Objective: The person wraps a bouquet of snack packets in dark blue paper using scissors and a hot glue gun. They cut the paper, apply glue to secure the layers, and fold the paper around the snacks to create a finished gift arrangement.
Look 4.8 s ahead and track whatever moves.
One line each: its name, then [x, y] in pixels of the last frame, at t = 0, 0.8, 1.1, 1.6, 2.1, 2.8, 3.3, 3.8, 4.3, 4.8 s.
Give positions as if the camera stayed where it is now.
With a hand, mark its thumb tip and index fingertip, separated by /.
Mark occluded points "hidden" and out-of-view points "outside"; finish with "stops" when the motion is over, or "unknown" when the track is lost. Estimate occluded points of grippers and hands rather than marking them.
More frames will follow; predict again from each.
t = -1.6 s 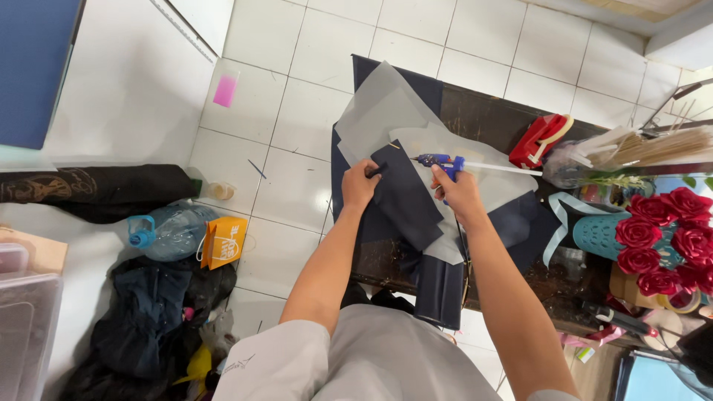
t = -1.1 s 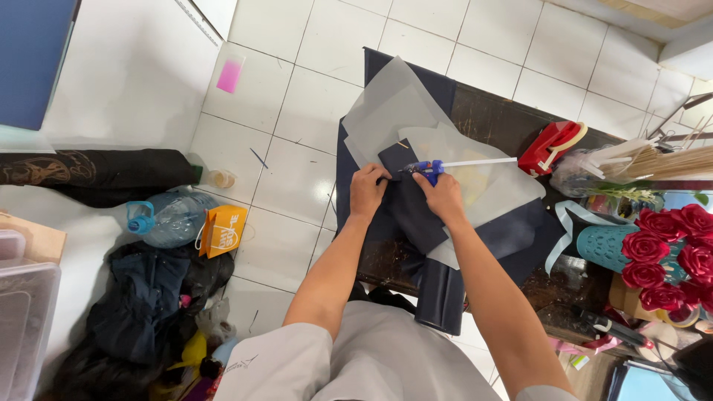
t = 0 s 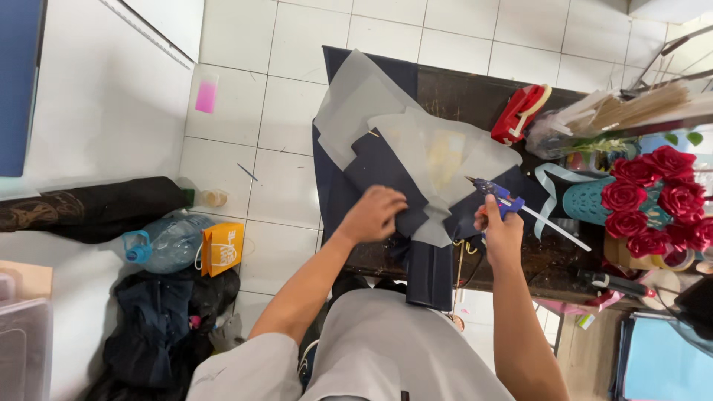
snack bouquet wrapped in dark blue paper: [437, 184] [438, 187] [438, 189] [443, 190] [448, 193] [447, 193] [493, 173] [430, 168] [401, 172] [399, 167]
blue hot glue gun: [500, 197] [454, 208] [450, 206] [501, 229] [550, 264] stops
left hand: [395, 218]/[407, 205] [406, 185]/[399, 181] [406, 186]/[399, 182] [413, 221]/[413, 210] [432, 246]/[428, 218] [447, 261]/[438, 235] [484, 267]/[479, 228] [415, 229]/[412, 200] [399, 233]/[368, 205] [404, 227]/[368, 205]
right hand: [490, 196]/[480, 211] [436, 209]/[449, 223] [435, 203]/[451, 216] [480, 228]/[480, 239] [543, 258]/[531, 262] [443, 263]/[438, 252] [460, 260]/[479, 239] [404, 248]/[409, 220] [436, 239]/[434, 226] [428, 211]/[438, 211]

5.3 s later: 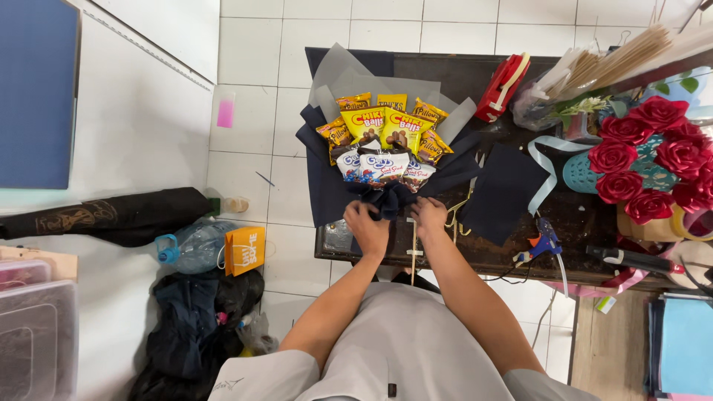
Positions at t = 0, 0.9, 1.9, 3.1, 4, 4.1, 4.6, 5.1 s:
snack bouquet wrapped in dark blue paper: [385, 154] [388, 155] [383, 151] [383, 145] [384, 146] [385, 143] [389, 131] [388, 129]
left hand: [386, 207]/[372, 214] [403, 207]/[393, 202] [392, 199]/[390, 203] [382, 200]/[373, 182] [389, 184]/[378, 186] [384, 183]/[370, 187] [385, 192]/[369, 200] [378, 177]/[368, 185]
right hand: [418, 195]/[430, 197] [412, 202]/[410, 197] [413, 208]/[409, 196] [425, 214]/[420, 207] [388, 209]/[384, 187] [414, 188]/[411, 176] [502, 104]/[509, 102] [500, 115]/[500, 120]

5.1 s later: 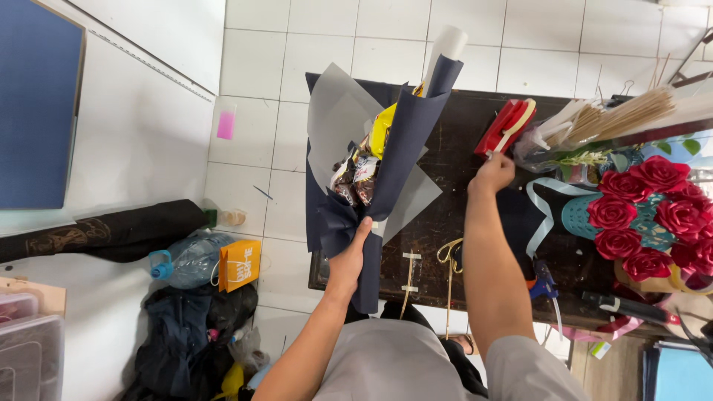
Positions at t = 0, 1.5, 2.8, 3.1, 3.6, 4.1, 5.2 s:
snack bouquet wrapped in dark blue paper: [379, 173] [439, 199] [441, 215] [432, 212] [435, 210] [390, 185] [391, 197]
left hand: [367, 223]/[357, 225] [406, 239]/[407, 241] [419, 266]/[408, 239] [416, 272]/[395, 232] [406, 269]/[388, 232] [386, 246]/[360, 221] [368, 249]/[372, 243]
right hand: [495, 152]/[494, 158] [417, 255]/[425, 263] [423, 268]/[424, 258] [421, 271]/[414, 263] [417, 274]/[403, 262] [398, 263]/[390, 243] [376, 270]/[423, 229]

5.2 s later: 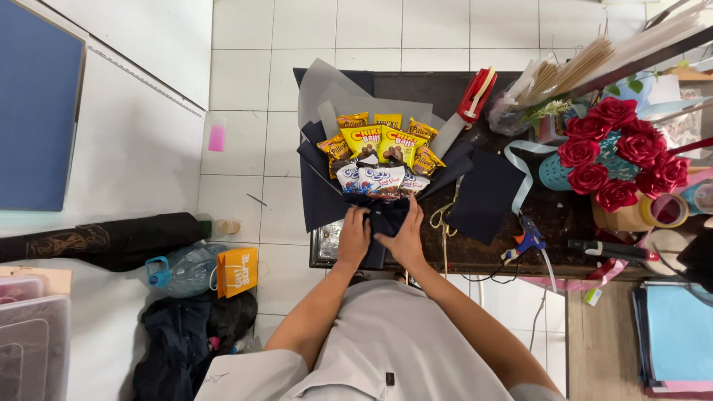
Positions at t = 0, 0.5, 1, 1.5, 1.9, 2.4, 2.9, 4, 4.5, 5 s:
blue hot glue gun: [529, 236] [529, 236] [529, 236] [529, 236] [529, 236] [529, 236] [529, 236] [526, 230] [422, 213] [399, 211]
left hand: [365, 218]/[369, 212] [371, 211]/[372, 211] [371, 211]/[371, 209] [368, 214]/[372, 211] [388, 219]/[380, 206] [382, 208]/[374, 210] [382, 211]/[377, 209] [376, 221]/[381, 216] stops
right hand: [375, 235]/[415, 191] [400, 211]/[398, 204] [408, 216]/[400, 211] [407, 216]/[400, 215] [402, 206]/[396, 205] [392, 228]/[383, 216] [392, 227]/[384, 214] [517, 241]/[514, 243] [415, 218]/[416, 231] [391, 215]/[410, 225]

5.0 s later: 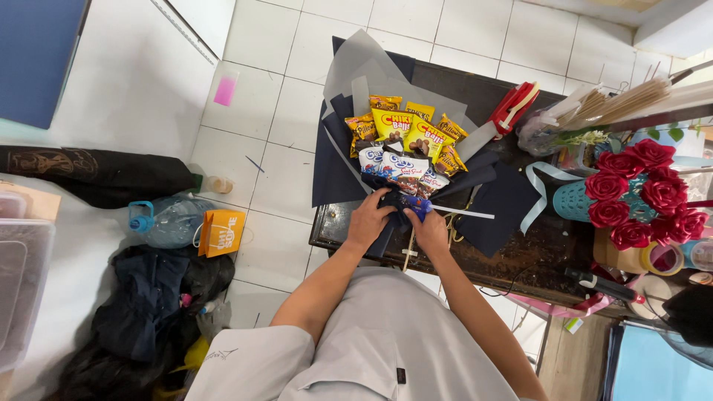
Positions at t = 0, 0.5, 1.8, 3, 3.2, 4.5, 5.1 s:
blue hot glue gun: [417, 206] [418, 208] [525, 265] stops
left hand: [387, 212]/[393, 210] [387, 212]/[393, 210] [395, 196]/[387, 194] [393, 220]/[394, 200] [392, 225]/[394, 201] [407, 220]/[390, 202] [412, 224]/[393, 206]
right hand: [406, 208]/[420, 222] [410, 215]/[426, 217] [396, 223]/[397, 206] [393, 222]/[396, 196] [397, 222]/[396, 197] [492, 173]/[497, 174] [485, 121]/[502, 128]

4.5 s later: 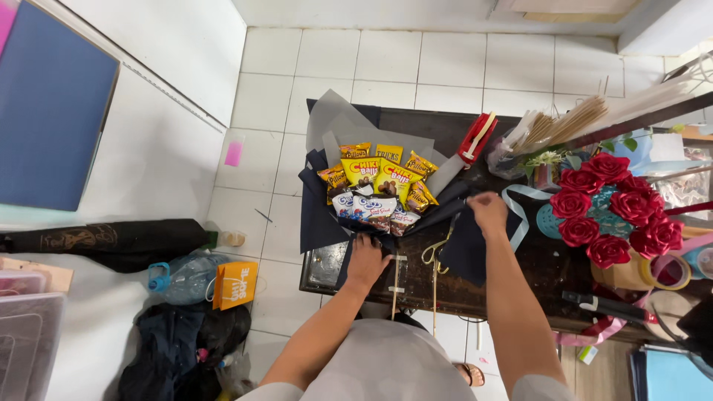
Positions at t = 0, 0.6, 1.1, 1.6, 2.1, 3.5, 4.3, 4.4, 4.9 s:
left hand: [391, 256]/[372, 240] [394, 259]/[375, 244] [395, 262]/[374, 244] [394, 262]/[375, 243] [392, 267]/[377, 239] [332, 200]/[321, 195] [346, 188]/[335, 189] [344, 193]/[333, 189] [342, 194]/[324, 187]
right hand: [468, 199]/[475, 199] [455, 150]/[475, 154] [462, 151]/[482, 151] [460, 209]/[468, 210] [457, 238]/[460, 239] [353, 255]/[363, 237] stops

